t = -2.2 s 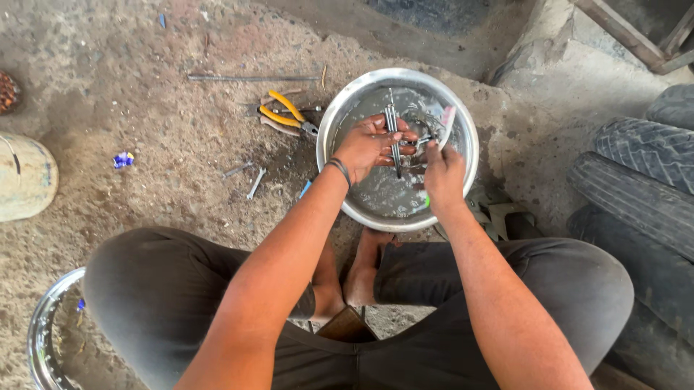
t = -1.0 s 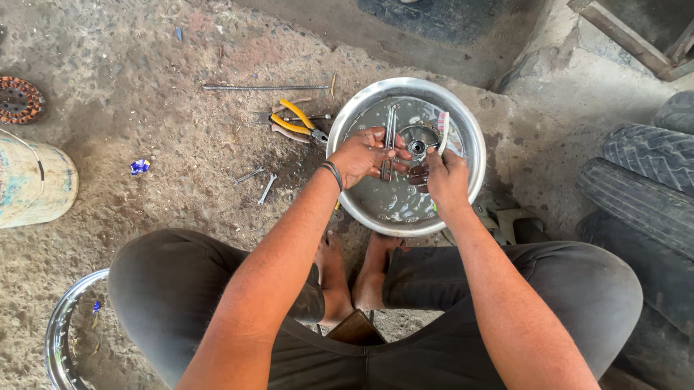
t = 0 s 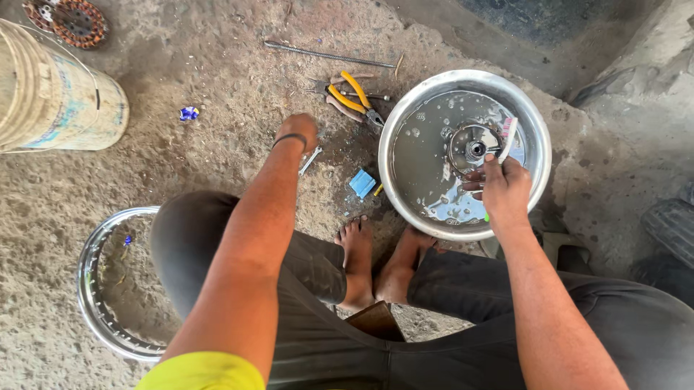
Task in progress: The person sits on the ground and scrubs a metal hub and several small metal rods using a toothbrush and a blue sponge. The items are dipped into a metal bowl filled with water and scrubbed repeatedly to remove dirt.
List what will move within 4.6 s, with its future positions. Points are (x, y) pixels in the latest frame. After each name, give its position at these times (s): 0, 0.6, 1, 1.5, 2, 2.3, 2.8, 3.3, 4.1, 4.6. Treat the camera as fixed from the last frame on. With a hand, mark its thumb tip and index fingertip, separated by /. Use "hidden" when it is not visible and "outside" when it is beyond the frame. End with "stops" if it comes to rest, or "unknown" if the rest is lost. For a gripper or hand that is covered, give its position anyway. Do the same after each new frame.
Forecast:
white and green toothbrush: (504, 153) (489, 154) (490, 153) (476, 156) (474, 154) (478, 158) (484, 169) (482, 151) (386, 232) (447, 185)
bunch of metal spokes: (368, 147) (315, 149) (306, 154) (294, 159) stops
single metal spoke: hidden hidden hidden hidden hidden hidden hidden hidden (432, 108) (435, 131)
left hand: (309, 143)/(309, 140) (304, 147)/(305, 142) (307, 142)/(306, 139) (377, 151)/(379, 148) (424, 176)/(425, 167) (418, 174)/(419, 176) (397, 164)/(400, 148) (445, 180)/(448, 179) (412, 136)/(422, 129) (424, 139)/(435, 137)
right hand: (488, 156)/(482, 167) (475, 158)/(475, 175) (476, 161)/(478, 177) (470, 171)/(481, 168) (471, 165)/(478, 171) (475, 170)/(484, 172) (472, 180)/(478, 184) (460, 160)/(460, 165) (348, 217)/(357, 214) (449, 204)/(450, 191)

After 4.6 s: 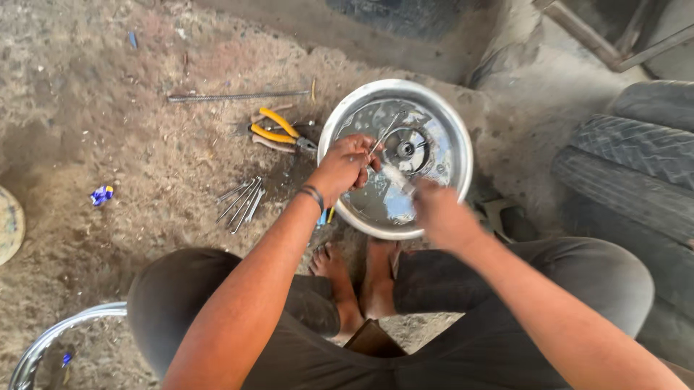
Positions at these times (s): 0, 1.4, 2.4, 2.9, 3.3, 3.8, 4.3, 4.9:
white and green toothbrush: (406, 186) (407, 155) (413, 146) (419, 142) (404, 153) (398, 159) (389, 169) (418, 145)
single metal spoke: (380, 141) (383, 148) (391, 148) (394, 145) (395, 135) (395, 138) (399, 138) (390, 145)
left hand: (372, 151)/(382, 145) (383, 159)/(377, 159) (393, 157)/(387, 169) (389, 155)/(392, 171) (387, 153)/(391, 168) (385, 159)/(382, 161) (382, 153)/(383, 145) (382, 155)/(379, 149)
right hand: (413, 204)/(411, 192) (414, 173)/(415, 171) (421, 168)/(416, 166) (425, 163)/(419, 158) (419, 165)/(416, 160) (420, 174)/(412, 161) (413, 179)/(406, 170) (420, 158)/(419, 157)

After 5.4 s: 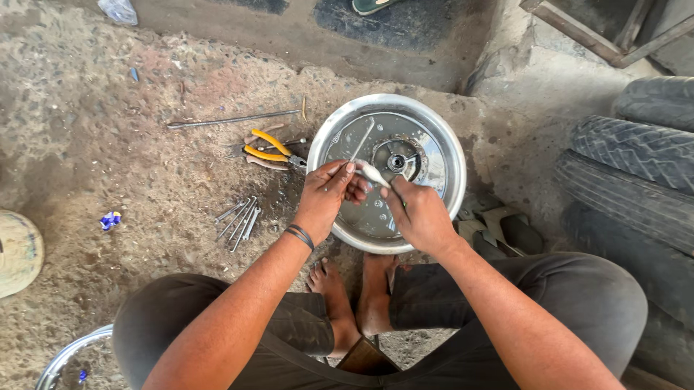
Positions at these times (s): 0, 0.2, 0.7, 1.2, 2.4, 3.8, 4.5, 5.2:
white and green toothbrush: (382, 181) (388, 192) (419, 170) (400, 195) (387, 172) (392, 178) (408, 168) (376, 193)
single metal spoke: (356, 153) (348, 149) (384, 191) (364, 179) hidden (371, 186) (375, 184) (373, 176)
left hand: (349, 167)/(364, 169) (343, 164)/(358, 167) (382, 193)/(382, 191) (364, 190)/(366, 198) (368, 194)/(373, 193) (365, 192)/(364, 199) (365, 195)/(368, 203) (365, 193)/(368, 204)
right hand: (385, 192)/(395, 200) (388, 200)/(401, 204) (396, 180)/(396, 171) (389, 202)/(389, 191) (407, 182)/(405, 184) (396, 186)/(397, 187) (408, 188)/(405, 187) (392, 192)/(396, 194)

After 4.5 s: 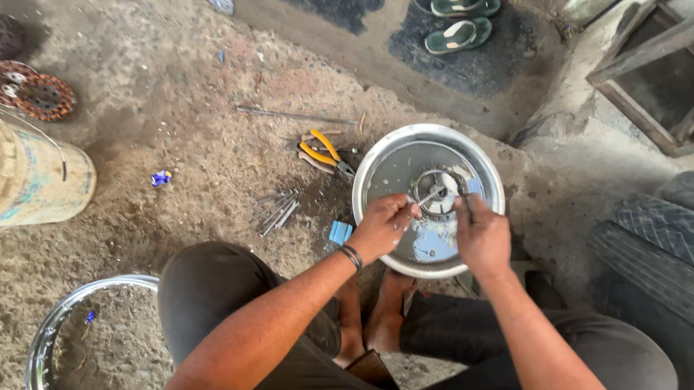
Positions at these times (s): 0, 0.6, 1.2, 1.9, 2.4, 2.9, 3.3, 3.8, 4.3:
white and green toothbrush: (457, 193) (421, 209) (443, 195) (425, 206) (437, 204) (444, 191) (439, 201) (423, 211) (437, 203)
left hand: (411, 208)/(411, 217) (411, 207)/(411, 218) (412, 203)/(414, 217) (410, 209)/(408, 213) (404, 210)/(406, 199) (408, 200)/(411, 207) (414, 203)/(418, 219) (416, 218)/(418, 228) (413, 209)/(415, 224)
right hand: (452, 212)/(448, 210) (437, 212)/(440, 215) (449, 208)/(447, 208) (446, 215)/(438, 210) (448, 216)/(443, 212) (446, 205)/(444, 202) (449, 209)/(447, 205) (442, 210)/(445, 211) (449, 215)/(446, 211)

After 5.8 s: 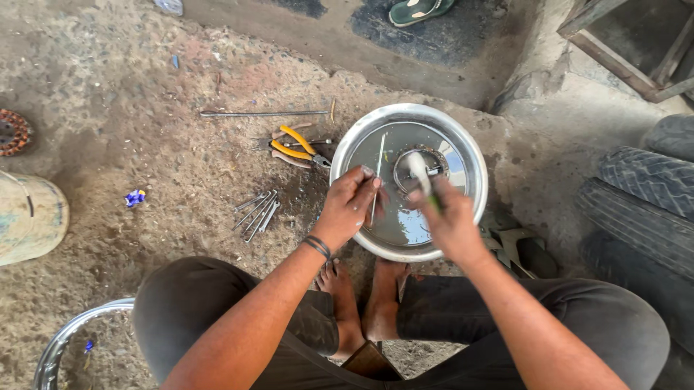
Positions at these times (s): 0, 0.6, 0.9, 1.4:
white and green toothbrush: (425, 184) (448, 168) (445, 169) (472, 156)
single metal spoke: (377, 177) (373, 171) (373, 170) (396, 170)
left hand: (381, 183)/(379, 192) (371, 186)/(367, 188) (374, 182)/(372, 179) (393, 183)/(395, 178)
right hand: (410, 197)/(412, 193) (448, 181)/(443, 180) (445, 175)/(454, 181) (460, 167)/(467, 172)

